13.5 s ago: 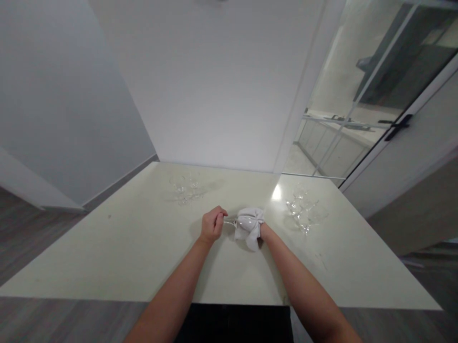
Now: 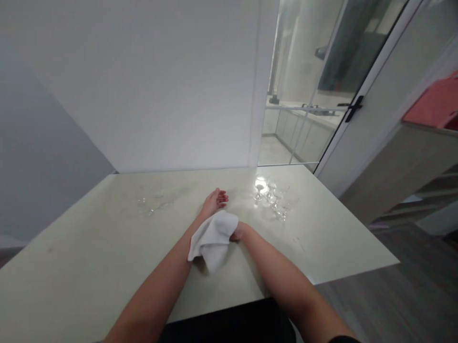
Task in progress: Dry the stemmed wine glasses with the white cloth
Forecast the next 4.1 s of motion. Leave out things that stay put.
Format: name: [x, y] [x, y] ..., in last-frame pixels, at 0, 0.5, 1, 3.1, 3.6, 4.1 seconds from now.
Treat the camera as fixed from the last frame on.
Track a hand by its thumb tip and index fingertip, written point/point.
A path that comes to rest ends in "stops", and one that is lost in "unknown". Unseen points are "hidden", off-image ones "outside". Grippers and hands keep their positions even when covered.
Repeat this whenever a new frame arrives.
clear stemmed wine glass: [145, 204] [145, 204] [145, 204] [215, 225] [220, 211] [221, 216]
left hand: [220, 187]/[224, 195] [220, 224]/[217, 210] [223, 233]/[231, 220] [219, 230]/[228, 220] [228, 221]/[224, 214] [230, 223]/[229, 225]

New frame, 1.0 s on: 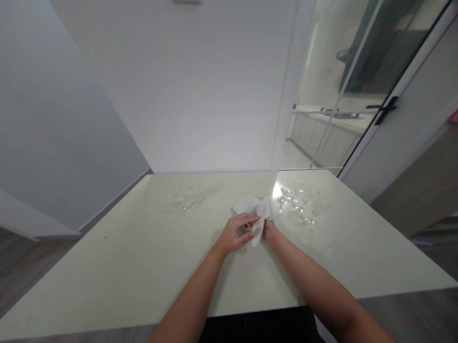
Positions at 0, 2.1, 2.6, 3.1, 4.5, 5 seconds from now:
clear stemmed wine glass: [178, 199] [245, 224] [247, 212] [247, 216] stops
left hand: [255, 233]/[260, 220] [252, 229]/[256, 220] [255, 222]/[251, 215] [257, 223]/[255, 226] [256, 218]/[253, 222] [255, 216]/[251, 220]

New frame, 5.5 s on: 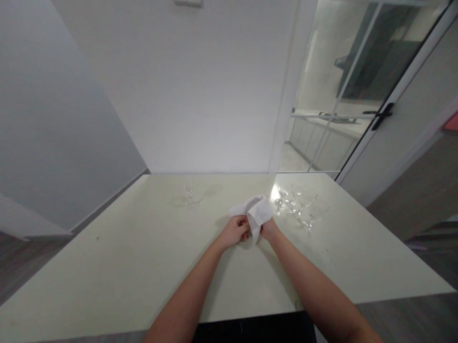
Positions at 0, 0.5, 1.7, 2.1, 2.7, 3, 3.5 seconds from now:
white cloth: [255, 212] [254, 213] [257, 211] [254, 218] [254, 221] stops
clear stemmed wine glass: [248, 220] [247, 221] [249, 219] [255, 213] [248, 221] [247, 217] [242, 222]
left hand: [256, 224]/[252, 228] [253, 228]/[252, 230] [253, 218]/[250, 222] [249, 217]/[248, 229] [248, 230]/[241, 224] [254, 226]/[249, 208] [246, 221]/[240, 220]
right hand: [255, 209]/[251, 215] [254, 208]/[254, 208] [255, 208]/[256, 209] [261, 201]/[253, 210] [247, 223]/[247, 220] [246, 212]/[243, 215] [241, 225]/[240, 219]

